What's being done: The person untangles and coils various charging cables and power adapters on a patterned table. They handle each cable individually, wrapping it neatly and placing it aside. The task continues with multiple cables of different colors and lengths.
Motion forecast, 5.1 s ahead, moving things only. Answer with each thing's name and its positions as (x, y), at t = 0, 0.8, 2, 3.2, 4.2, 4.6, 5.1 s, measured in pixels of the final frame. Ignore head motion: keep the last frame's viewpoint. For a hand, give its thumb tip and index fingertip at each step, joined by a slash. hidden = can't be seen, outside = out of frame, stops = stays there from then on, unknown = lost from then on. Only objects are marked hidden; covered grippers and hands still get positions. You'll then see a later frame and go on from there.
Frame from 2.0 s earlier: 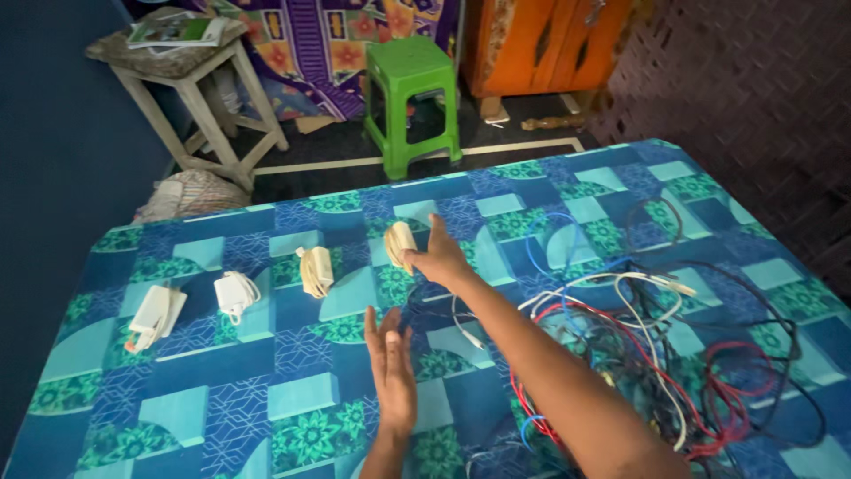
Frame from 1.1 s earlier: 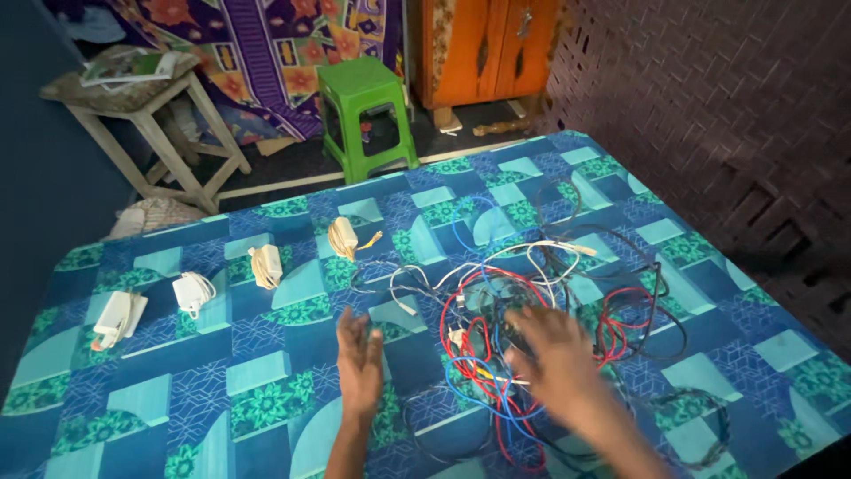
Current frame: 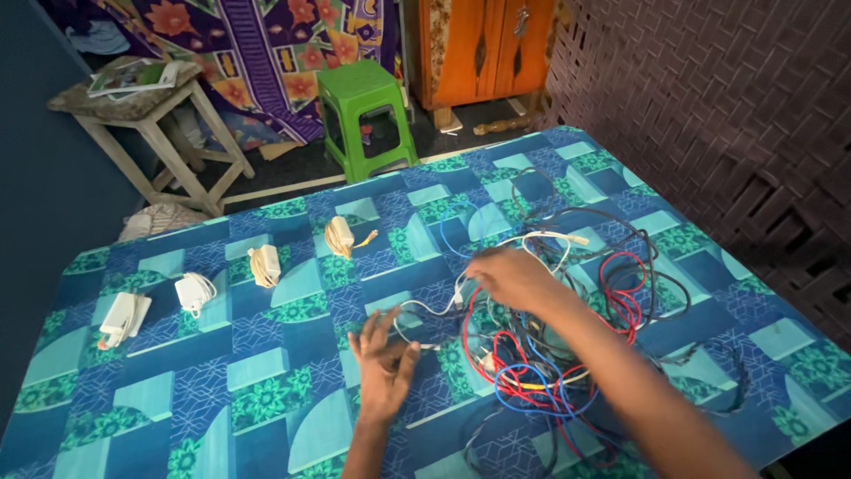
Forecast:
white USB cable: (455, 293) (473, 287) (414, 330) (399, 358) (404, 344) (495, 381) (385, 339)
left hand: (418, 347)/(414, 361) (396, 336)/(371, 313) (359, 309)/(383, 281) (356, 321)/(380, 289) (379, 308)/(401, 297) (493, 388)/(517, 406) (368, 306)/(393, 302)
right hand: (478, 279)/(472, 275) (497, 303)/(493, 300) (473, 372)/(452, 356) (460, 418)/(447, 395) (467, 417)/(457, 403) (523, 344)/(517, 344) (467, 445)/(455, 431)

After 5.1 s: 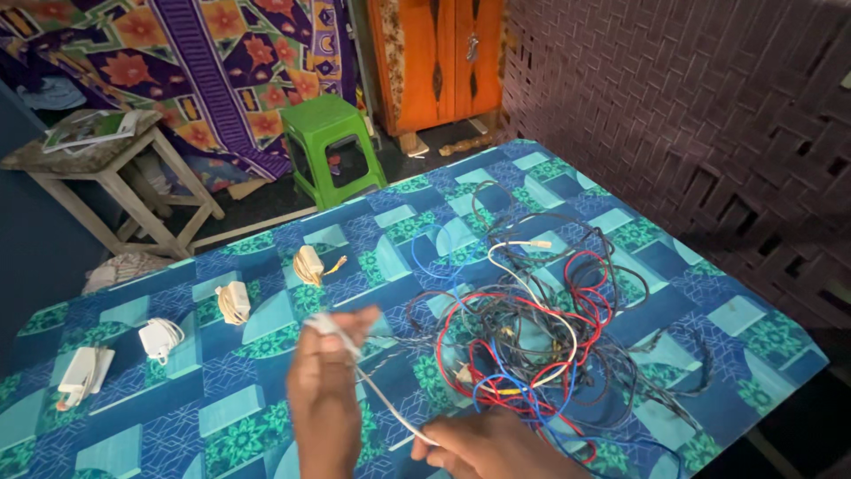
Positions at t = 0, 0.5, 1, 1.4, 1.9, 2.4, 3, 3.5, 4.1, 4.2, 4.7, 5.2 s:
white USB cable: (356, 366) (462, 404) (462, 371) (454, 376) (476, 387) (467, 381) (430, 362) (433, 361) (439, 366) (438, 364) (432, 362) (468, 352)
left hand: (331, 335)/(357, 328) (450, 407)/(480, 432) (438, 359)/(443, 355) (435, 352)/(451, 348) (457, 363)/(456, 349) (439, 353)/(444, 346) (407, 353)/(393, 328) (402, 342)/(397, 309) (403, 348)/(419, 341) (402, 346)/(418, 339) (399, 349)/(410, 338) (445, 347)/(445, 324)
right hand: (443, 462)/(430, 449) (478, 374)/(462, 365) (475, 379)/(471, 368) (488, 383)/(474, 382) (516, 347)/(503, 344) (489, 371)/(482, 372) (465, 429)/(458, 365) (494, 424)/(496, 382) (492, 349)/(480, 330) (474, 363)/(455, 342) (449, 396)/(445, 357) (495, 350)/(481, 342)

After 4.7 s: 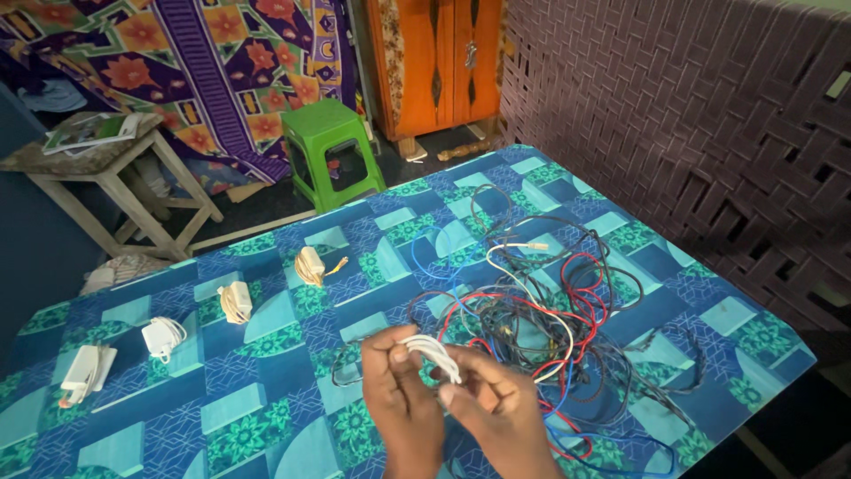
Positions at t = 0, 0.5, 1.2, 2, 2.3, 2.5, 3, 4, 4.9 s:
white USB cable: (431, 359) (466, 350) (458, 344) (448, 330) (409, 329) (392, 323) (355, 256) (404, 238) (398, 236)
left hand: (399, 346)/(409, 335) (444, 343)/(444, 321) (442, 355)/(444, 330) (431, 334)/(423, 308) (397, 324)/(384, 296) (379, 322)/(366, 298) (323, 324)/(322, 314) (298, 329)/(312, 318) (300, 328)/(312, 316)
right hand: (447, 393)/(443, 355) (492, 348)/(478, 340) (474, 350)/(470, 328) (466, 348)/(458, 326) (456, 350)/(446, 326) (440, 342)/(438, 329) (395, 247)/(385, 245) (434, 234)/(433, 237) (435, 225)/(428, 219)

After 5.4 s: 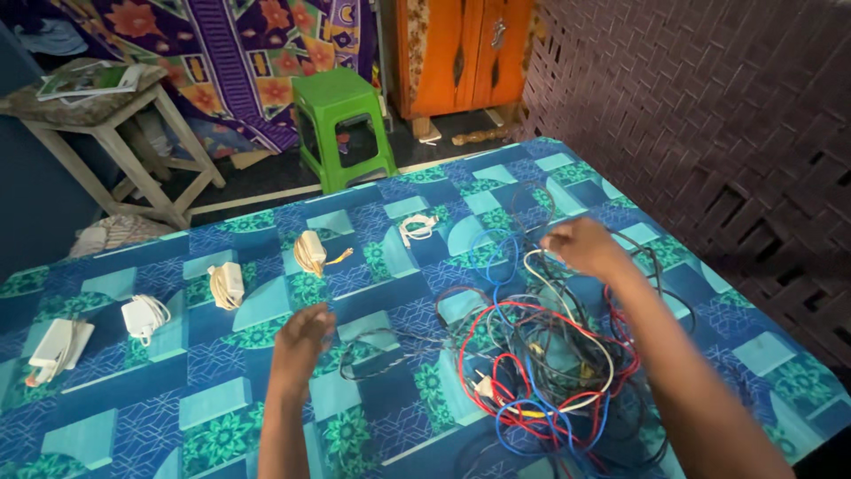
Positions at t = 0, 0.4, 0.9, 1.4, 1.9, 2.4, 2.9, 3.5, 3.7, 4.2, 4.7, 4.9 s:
cream power cord with plug: (582, 326) (581, 320) (600, 282) (528, 260) (408, 350) (466, 360) (481, 400) (379, 379) (457, 379) (447, 375) (452, 353) (465, 350)
left hand: (322, 317)/(325, 306) (404, 316)/(403, 296) (427, 332)/(399, 273) (449, 357)/(474, 351) (270, 322)/(295, 274) (451, 353)/(474, 340) (476, 419)/(501, 457) (339, 313)/(367, 300) (452, 372)/(468, 396) (394, 352)/(418, 398) (432, 344)/(463, 348) (442, 355)/(453, 336)
right hand: (546, 244)/(547, 245) (540, 261)/(548, 257) (586, 237)/(570, 240) (563, 266)/(548, 262) (470, 387)/(451, 360) (509, 354)/(495, 342) (487, 320)/(480, 311) (456, 433)/(449, 413) (494, 385)/(485, 373) (462, 363)/(435, 373) (472, 327)/(461, 350) (488, 331)/(488, 334)

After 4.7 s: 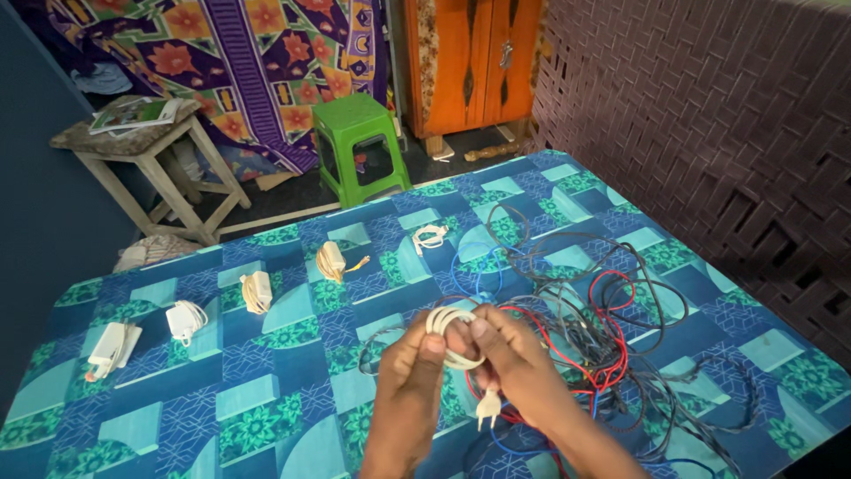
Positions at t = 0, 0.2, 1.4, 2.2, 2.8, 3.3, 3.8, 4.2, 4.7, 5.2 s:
cream power cord with plug: (456, 342) (468, 340) (461, 339) (459, 354) (466, 342) (469, 338) (468, 342) (459, 340) (431, 330) (441, 324)
left hand: (438, 334)/(466, 340) (448, 347)/(459, 331) (431, 324)/(444, 313) (436, 334)/(447, 310) (424, 329)/(423, 311) (428, 327)/(425, 310) (428, 330)/(425, 313) (417, 331)/(412, 313) (374, 325)/(369, 308) (393, 330)/(392, 310)
right hand: (477, 324)/(468, 346) (491, 327)/(492, 330) (477, 325)/(471, 326) (469, 336)/(461, 330) (492, 332)/(477, 325) (501, 328)/(491, 320) (494, 342)/(481, 319) (463, 369)/(464, 328) (502, 354)/(494, 336) (488, 336)/(476, 314)

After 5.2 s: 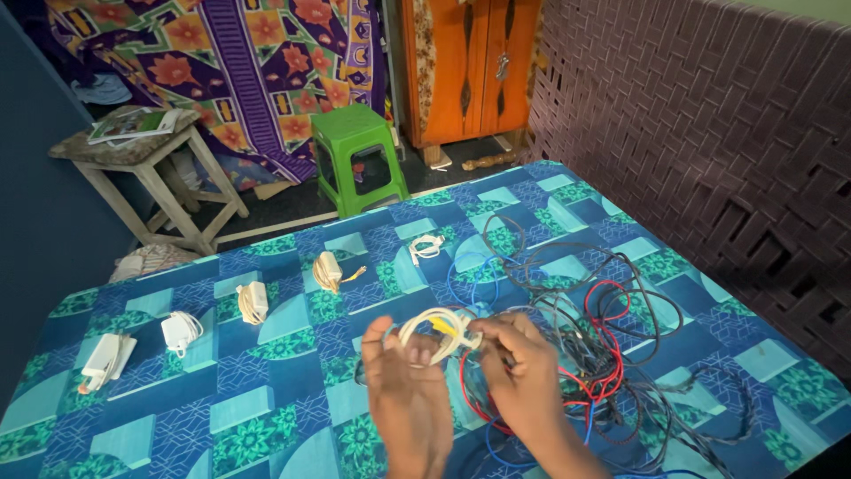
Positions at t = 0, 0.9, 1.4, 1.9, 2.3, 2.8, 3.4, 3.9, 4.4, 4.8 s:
cream power cord with plug: (436, 334) (456, 342) (449, 332) (455, 333) (453, 329) (448, 336) (443, 335) (454, 333) (456, 328) (449, 327)
left hand: (388, 340)/(387, 321) (451, 332)/(452, 314) (425, 331)/(429, 314) (425, 327)/(436, 312) (430, 324)/(417, 290) (430, 317)/(443, 323) (429, 322)/(436, 306) (425, 324)/(429, 303) (434, 327)/(440, 310) (429, 337)/(419, 294)
right hand: (484, 345)/(471, 323) (473, 342)/(466, 297) (467, 336)/(469, 292) (469, 328)/(465, 289) (463, 339)/(459, 290) (472, 333)/(452, 314) (468, 328)/(446, 311) (472, 319)/(462, 302) (478, 317)/(463, 298) (471, 325)/(460, 302)

